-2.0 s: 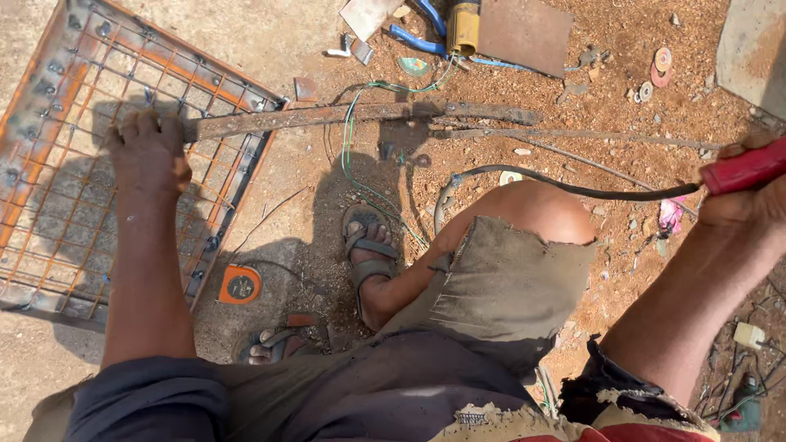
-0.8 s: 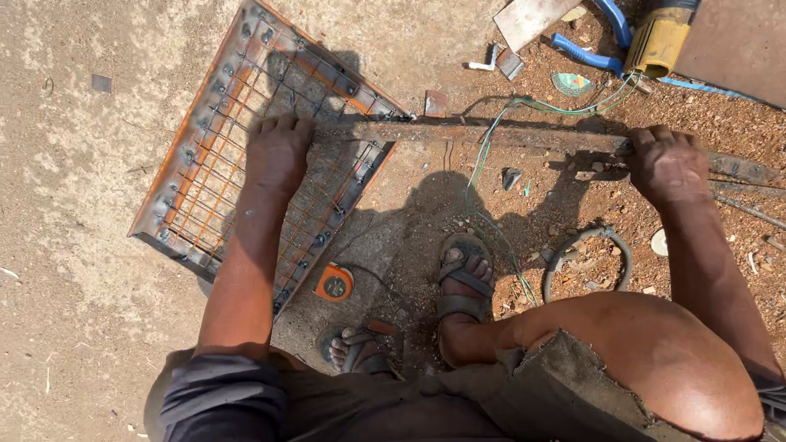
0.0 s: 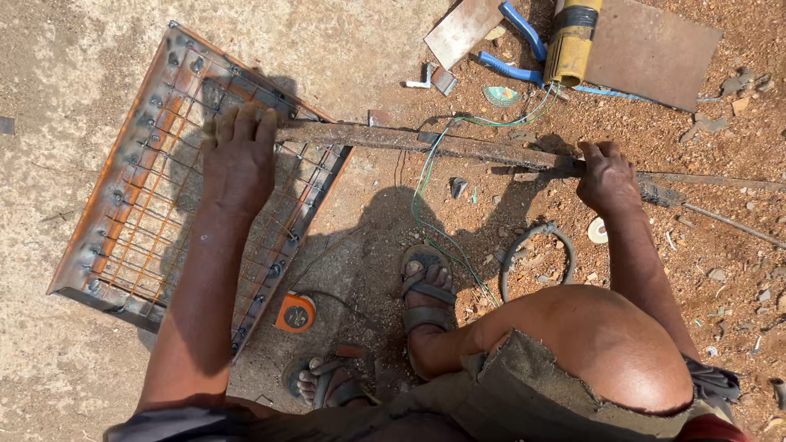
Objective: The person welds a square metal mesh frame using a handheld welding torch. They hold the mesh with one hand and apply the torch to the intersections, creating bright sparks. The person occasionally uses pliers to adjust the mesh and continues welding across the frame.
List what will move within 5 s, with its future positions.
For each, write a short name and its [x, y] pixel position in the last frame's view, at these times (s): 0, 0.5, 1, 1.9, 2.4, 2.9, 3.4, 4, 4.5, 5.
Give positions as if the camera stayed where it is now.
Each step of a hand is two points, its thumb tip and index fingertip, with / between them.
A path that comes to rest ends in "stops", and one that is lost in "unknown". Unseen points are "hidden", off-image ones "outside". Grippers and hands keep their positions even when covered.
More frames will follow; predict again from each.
long rusty flat metal bar: [467, 147] [454, 130] stops
blue-handled pliers: [522, 55] [483, 57] [395, 150] [211, 358] [242, 285] [209, 312] [224, 276] [199, 243] [197, 244] [185, 227]
left hand: [264, 149]/[270, 109] [182, 326]/[152, 292] [204, 318]/[167, 282] [186, 320]/[139, 297] unknown
right hand: [590, 171]/[580, 144] [493, 89]/[505, 55] [434, 100]/[430, 81] [319, 320]/[266, 257] [328, 256]/[292, 226] [312, 267]/[258, 242] [326, 260]/[277, 216] [273, 248]/[260, 188] [272, 250]/[257, 191] [267, 242]/[259, 183]

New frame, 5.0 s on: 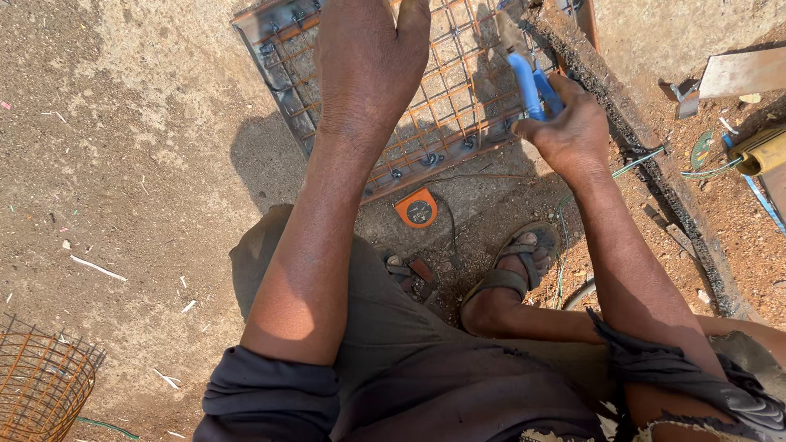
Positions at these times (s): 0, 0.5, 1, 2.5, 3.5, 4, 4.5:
red welding electrode holder: hidden hidden hidden hidden [549, 121] [550, 104] [547, 106]
blue-handled pliers: [523, 68] [475, 37] [468, 25] [441, 100] [447, 98] stops
left hand: outside [507, 44]/[515, 20] [426, 53]/[438, 11] [427, 98]/[411, 79] [415, 118]/[409, 97] stops
right hand: [515, 131]/[547, 78] [499, 196]/[569, 77] [753, 381]/[784, 388] outside [525, 148]/[564, 124] [526, 126]/[545, 122] [524, 128]/[544, 122]

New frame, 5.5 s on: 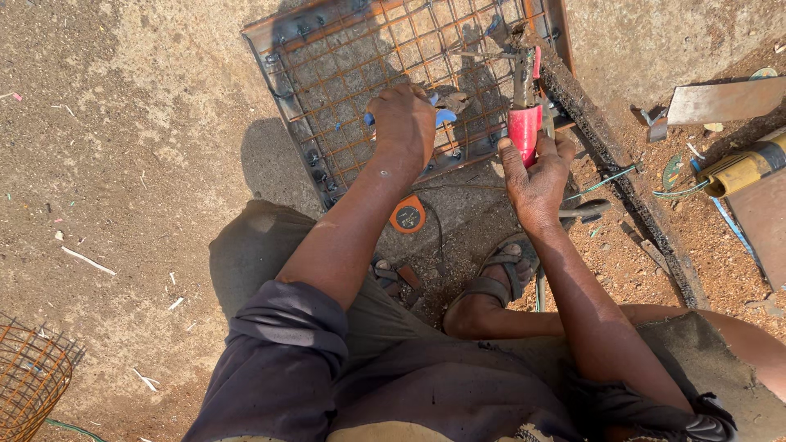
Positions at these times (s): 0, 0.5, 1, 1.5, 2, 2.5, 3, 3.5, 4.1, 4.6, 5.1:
red welding electrode holder: [524, 123] [550, 118] [537, 123] [531, 124] [528, 125] [564, 121] [595, 120] [662, 124] [687, 174] [677, 141] [651, 134]
blue-handled pliers: [440, 109] [443, 93] [423, 85] [423, 85] [424, 84] [420, 90] [380, 60] [329, 75] stops
short thin metal wire rod: hidden hidden hidden hidden hidden hidden [428, 85] [436, 79] [445, 76] [469, 97] [470, 115]
left hand: [407, 139]/[400, 102] [415, 122]/[407, 93] [397, 116]/[387, 80] [403, 114]/[388, 84] [400, 110]/[387, 81] [399, 118]/[385, 88] [374, 96]/[350, 68] [406, 96]/[404, 80] [442, 86]/[436, 85] [469, 101]/[454, 102] [464, 96]/[456, 100]
right hand: [503, 143]/[523, 137] [527, 139]/[532, 142] [520, 140]/[532, 139] [513, 146]/[529, 140] [510, 144]/[524, 142] [543, 136]/[547, 140] [577, 136]/[577, 138] [643, 140]/[640, 142] [706, 169]/[683, 159] [656, 156]/[654, 157] [630, 150]/[635, 147]

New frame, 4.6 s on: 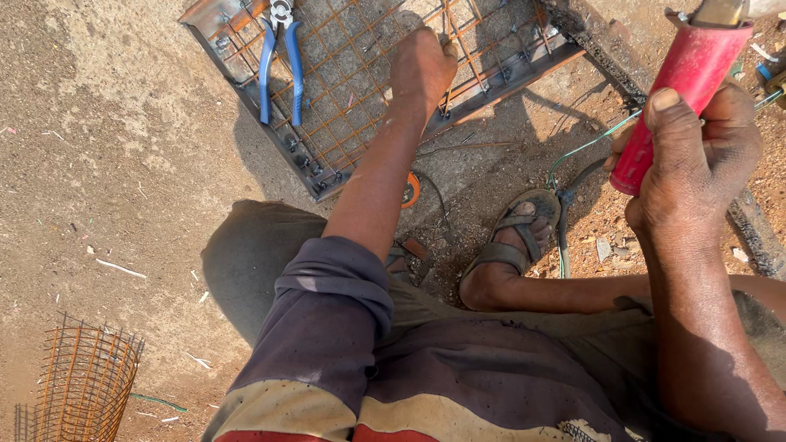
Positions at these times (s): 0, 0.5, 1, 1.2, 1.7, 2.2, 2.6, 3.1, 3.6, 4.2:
red welding electrode holder: [694, 74] [657, 69] [588, 86] [566, 86] [555, 85] [555, 82] [558, 80] [570, 78] [559, 82] [545, 74]
short thin metal wire rod: [447, 43] [450, 65] [438, 65] [443, 61] [446, 61] [448, 66] [451, 72] [424, 33] [426, 37] [430, 41]
right hand: [664, 99]/[665, 98] [628, 96]/[639, 88] [562, 121]/[585, 102] [541, 121]/[570, 105] [534, 114]/[553, 103] [534, 110]/[548, 99] [538, 115]/[553, 105] [548, 109]/[564, 97] [539, 112]/[554, 97] [522, 104]/[548, 81]

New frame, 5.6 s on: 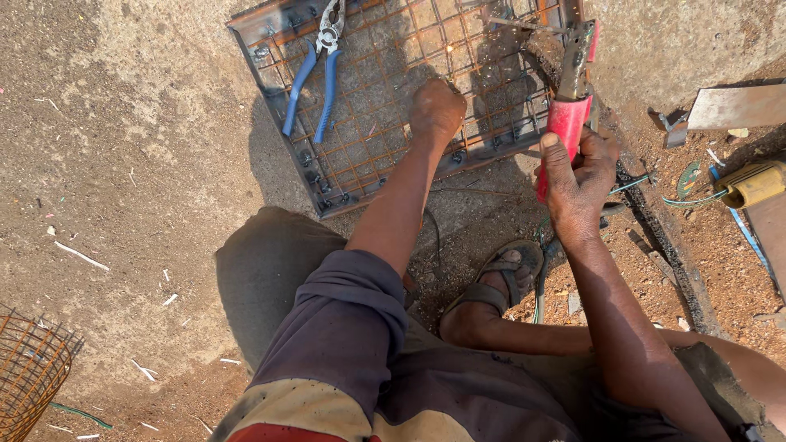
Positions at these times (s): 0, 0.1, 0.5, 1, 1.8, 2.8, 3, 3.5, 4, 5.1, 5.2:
red welding electrode holder: [567, 120] [574, 121] [560, 132] [545, 143] [574, 139] [739, 138] [756, 123] [731, 126] [689, 124] [537, 140] [538, 142]
blue-handled pliers: [321, 68] [321, 68] [321, 68] [321, 68] [321, 68] [339, 66] [372, 63] [473, 130] [463, 113] [451, 106] [450, 107]
short thin metal wire rod: [451, 79] [452, 80] [454, 83] [455, 79] [454, 80] [457, 58] stops
left hand: [455, 98]/[447, 99] [455, 97]/[448, 98] [458, 100]/[449, 102] [456, 95]/[438, 97] [447, 100]/[436, 102] [337, 103]/[288, 69] [365, 97]/[334, 62] [425, 137]/[432, 98] [418, 130]/[421, 94] [415, 121]/[414, 102] [415, 121]/[415, 101]
right hand: [551, 140]/[556, 136] [557, 140]/[561, 137] [544, 152]/[551, 146] [528, 164]/[541, 152] [567, 158]/[562, 157] [738, 157]/[706, 156] [753, 148]/[717, 147] [729, 141]/[698, 148] [683, 141]/[663, 149] [523, 161]/[538, 157] [523, 158]/[536, 155]

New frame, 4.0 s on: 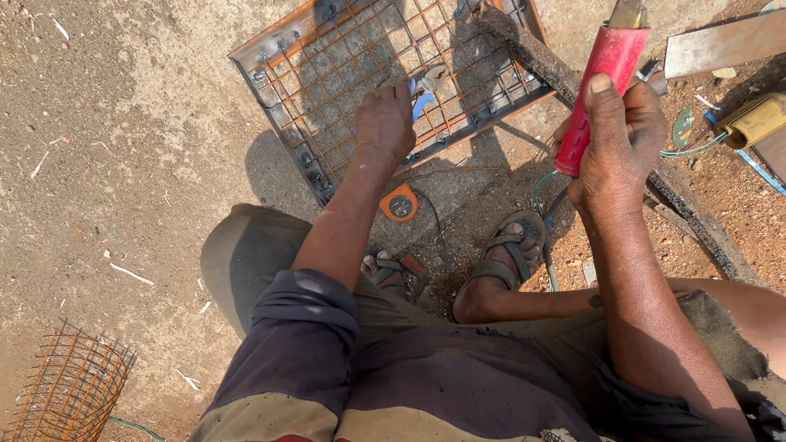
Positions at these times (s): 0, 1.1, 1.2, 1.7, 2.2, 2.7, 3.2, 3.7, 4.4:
red welding electrode holder: [610, 64] [503, 115] [504, 117] [467, 140] [523, 92] [504, 113] stops
left hand: [399, 125]/[397, 92] [396, 118]/[394, 102] [397, 119]/[395, 101] [401, 116]/[398, 96] [415, 138]/[405, 111] [420, 140]/[404, 101] [419, 138]/[404, 100] [420, 142]/[408, 111] [419, 142]/[403, 105]
right hand: [605, 80]/[597, 93] [490, 135]/[510, 132] [490, 133]/[507, 131] [470, 162]/[493, 129] [509, 110]/[517, 116] [490, 132]/[508, 130] [490, 132]/[505, 132] [491, 132]/[508, 131] [494, 125]/[493, 144]

